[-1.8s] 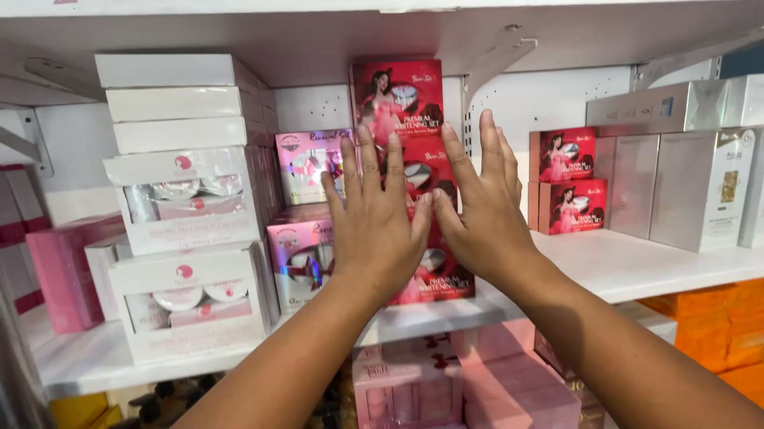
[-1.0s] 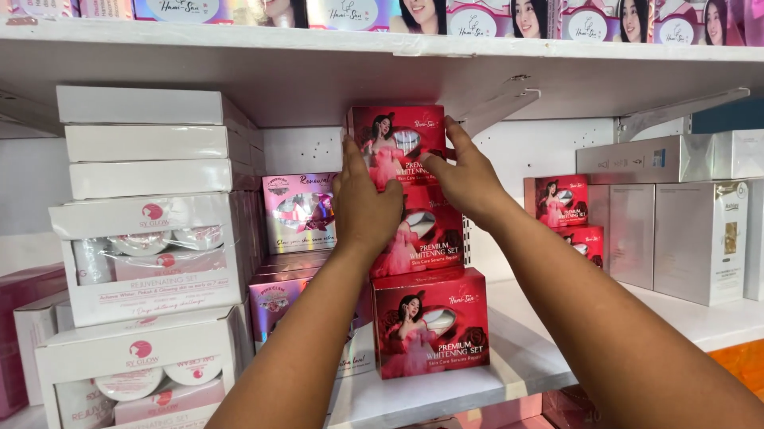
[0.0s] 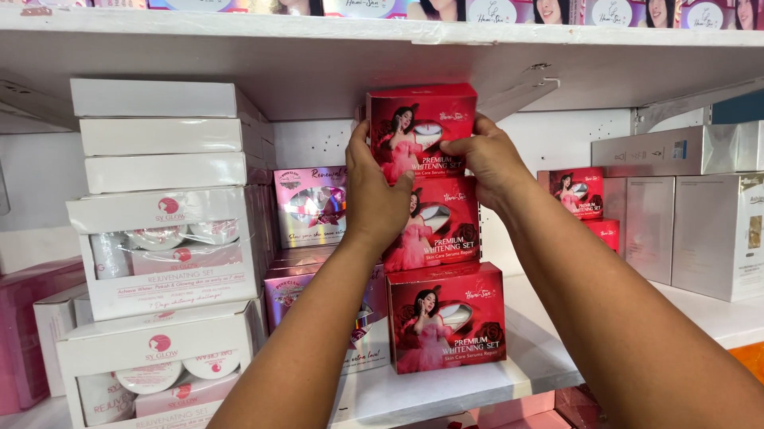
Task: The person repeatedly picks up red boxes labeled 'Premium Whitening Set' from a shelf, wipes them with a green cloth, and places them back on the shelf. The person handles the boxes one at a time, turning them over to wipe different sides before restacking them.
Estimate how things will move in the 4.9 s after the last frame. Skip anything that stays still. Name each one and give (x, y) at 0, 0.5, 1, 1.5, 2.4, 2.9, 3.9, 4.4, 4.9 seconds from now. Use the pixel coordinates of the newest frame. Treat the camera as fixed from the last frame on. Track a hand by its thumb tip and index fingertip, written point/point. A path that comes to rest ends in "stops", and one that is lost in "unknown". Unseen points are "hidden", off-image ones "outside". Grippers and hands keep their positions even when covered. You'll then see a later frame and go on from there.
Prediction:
red Premium Whitening Set box: (421, 133) (464, 141) (536, 170) outside outside outside outside outside outside
left hand: (409, 175)/(363, 120) (411, 185)/(383, 102) (468, 192)/(412, 125) (730, 384)/(715, 318) outside outside outside outside outside
right hand: (444, 146)/(447, 118) (474, 138)/(492, 112) (553, 171)/(587, 146) outside outside outside outside outside outside

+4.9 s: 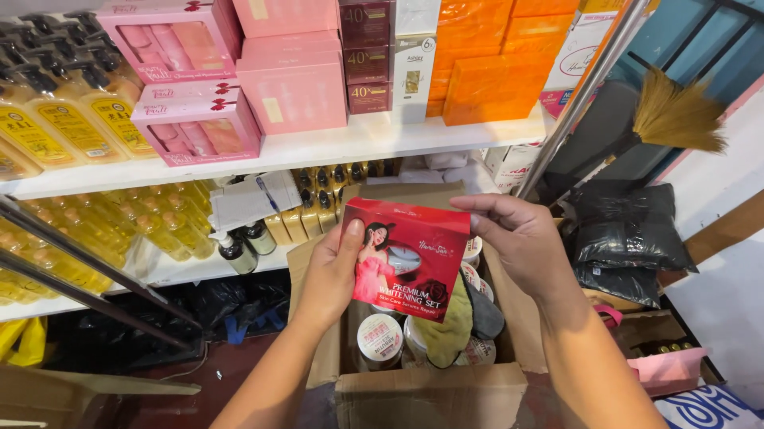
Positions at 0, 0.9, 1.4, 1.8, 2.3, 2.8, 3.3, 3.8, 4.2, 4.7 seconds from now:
red Premium Whitening Set box: (403, 260) (404, 257) (406, 252) (405, 253) (418, 250) (417, 251) (426, 261) (426, 261) (431, 267) (427, 259)
left hand: (357, 224)/(381, 227) (360, 233)/(377, 235) (375, 232)/(379, 239) (388, 235)/(381, 243) (406, 244)/(384, 246) (407, 248)/(383, 241) (404, 248)/(391, 246) (415, 254)/(394, 248) (417, 256)/(398, 249) (415, 250)/(392, 248)
right hand: (472, 221)/(457, 202) (466, 221)/(451, 211) (432, 229)/(441, 220) (397, 268)/(398, 202) (433, 212)/(422, 210) (436, 213)/(429, 215) (426, 215)/(421, 217) (426, 209)/(422, 211) stops

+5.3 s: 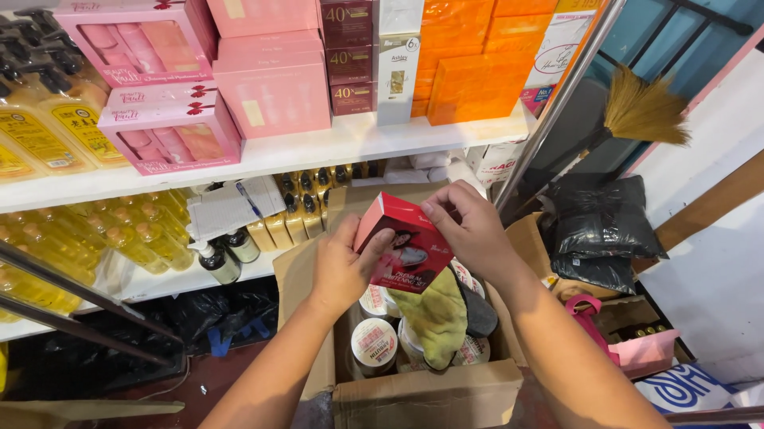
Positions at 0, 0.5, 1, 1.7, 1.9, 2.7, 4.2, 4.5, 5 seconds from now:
red Premium Whitening Set box: (405, 244) (406, 240) (413, 246) (414, 242) (410, 238) (366, 239) (392, 293) (424, 257) (397, 214)
green cloth with gray backing: (437, 319) (437, 319) (437, 319) (437, 319) (437, 319) (418, 314) (423, 292) (500, 269) (452, 294)
left hand: (388, 232)/(373, 234) (390, 233)/(376, 234) (404, 240)/(382, 229) (394, 229)/(384, 226) (378, 221)/(380, 219) (326, 232)/(346, 234) (400, 263)/(394, 266) (377, 224)/(398, 224) (360, 219)/(356, 210)
right hand: (426, 207)/(430, 208) (427, 205)/(427, 208) (418, 203)/(414, 205) (407, 196)/(409, 214) (424, 189)/(423, 205) (424, 272)/(431, 233) (400, 252)/(400, 220) (492, 206)/(441, 199) (462, 265)/(446, 241)

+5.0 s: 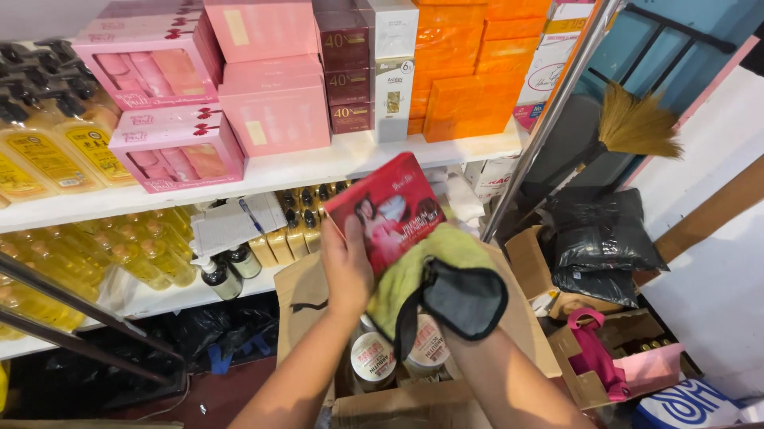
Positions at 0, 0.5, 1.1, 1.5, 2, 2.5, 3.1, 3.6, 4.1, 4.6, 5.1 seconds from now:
red Premium Whitening Set box: (388, 214) (402, 214) (404, 247) (381, 208) (394, 225) (385, 230) (388, 231) (427, 232) (436, 214) (385, 110) outside
green cloth with gray backing: (437, 281) (430, 243) (459, 244) (486, 224) (431, 245) (426, 231) (426, 305) (418, 306) (418, 306) (418, 306) hidden
left hand: (353, 219)/(349, 212) (399, 245)/(384, 206) (368, 219)/(368, 208) (341, 209)/(362, 216) (360, 225)/(366, 238) (374, 244)/(389, 245) (385, 244)/(363, 242) (435, 270)/(417, 242) (402, 229)/(393, 210) (354, 147)/(325, 116) outside
right hand: (448, 260)/(433, 238) (431, 223)/(416, 217) (450, 231)/(429, 199) (464, 208)/(477, 186) (421, 215)/(429, 192) (392, 258)/(402, 228) (429, 248)/(436, 253) (430, 229)/(435, 225) (487, 203)/(466, 181) (430, 124)/(436, 91) outside

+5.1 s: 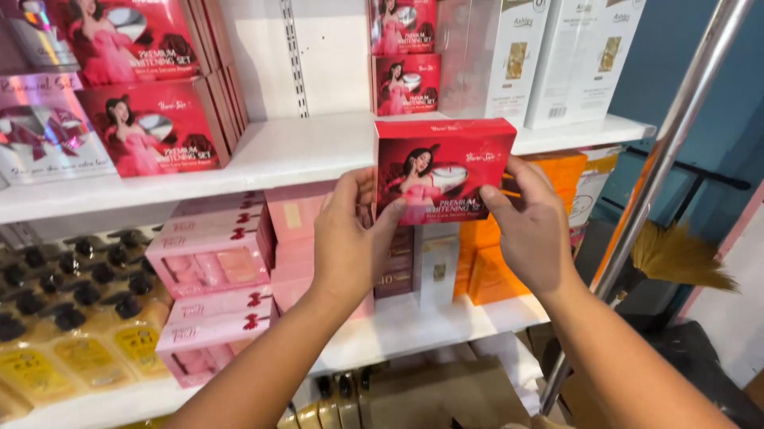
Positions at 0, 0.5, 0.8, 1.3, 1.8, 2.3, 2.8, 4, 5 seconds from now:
red Premium Whitening Set box: (442, 172) (412, 112) (408, 95) (398, 89) (396, 88) (393, 89) (395, 89) (400, 92) (400, 92)
left hand: (401, 203)/(378, 174) (384, 129)/(363, 119) (382, 111)/(361, 99) (375, 118)/(359, 98) (388, 129)/(368, 96) (393, 128)/(371, 113) (384, 129)/(368, 111) (379, 224)/(346, 151) (96, 291)/outside
right hand: (484, 190)/(490, 154) (446, 117)/(455, 89) (423, 112)/(444, 75) (405, 123)/(427, 86) (393, 129)/(411, 94) (390, 126)/(402, 103) (395, 126)/(403, 100) (425, 251)/(451, 162) (171, 328)/(166, 218)

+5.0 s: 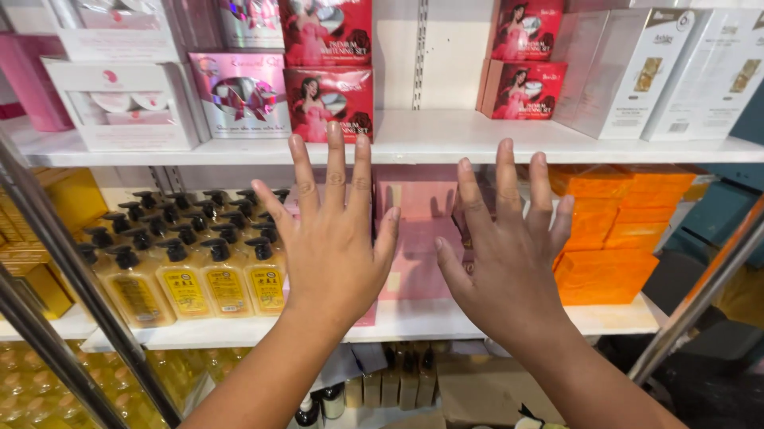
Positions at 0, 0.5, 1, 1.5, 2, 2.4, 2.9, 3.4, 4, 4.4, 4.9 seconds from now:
red Premium Whitening Set box: (327, 31) (327, 31) (327, 31) (326, 27) (334, 8) (396, 33) (512, 160) (548, 262) (557, 339) (621, 385) (635, 411)
left hand: (394, 214)/(358, 140) (340, 154)/(277, 74) (296, 66)/outside (293, 49)/outside (289, 49)/outside (342, 95)/(298, 15) (479, 219)/(443, 145) (524, 316)/(478, 243) (533, 376)/(504, 309) (604, 414)/(584, 361) outside/(603, 402)
right hand: (436, 247)/(461, 169) (357, 174)/(380, 101) (303, 72)/(308, 4) (309, 51)/outside (325, 44)/outside (387, 74)/outside (520, 201)/(573, 127) (570, 313)/(617, 251) (585, 381)/(601, 336) outside/(678, 391) outside/(709, 419)

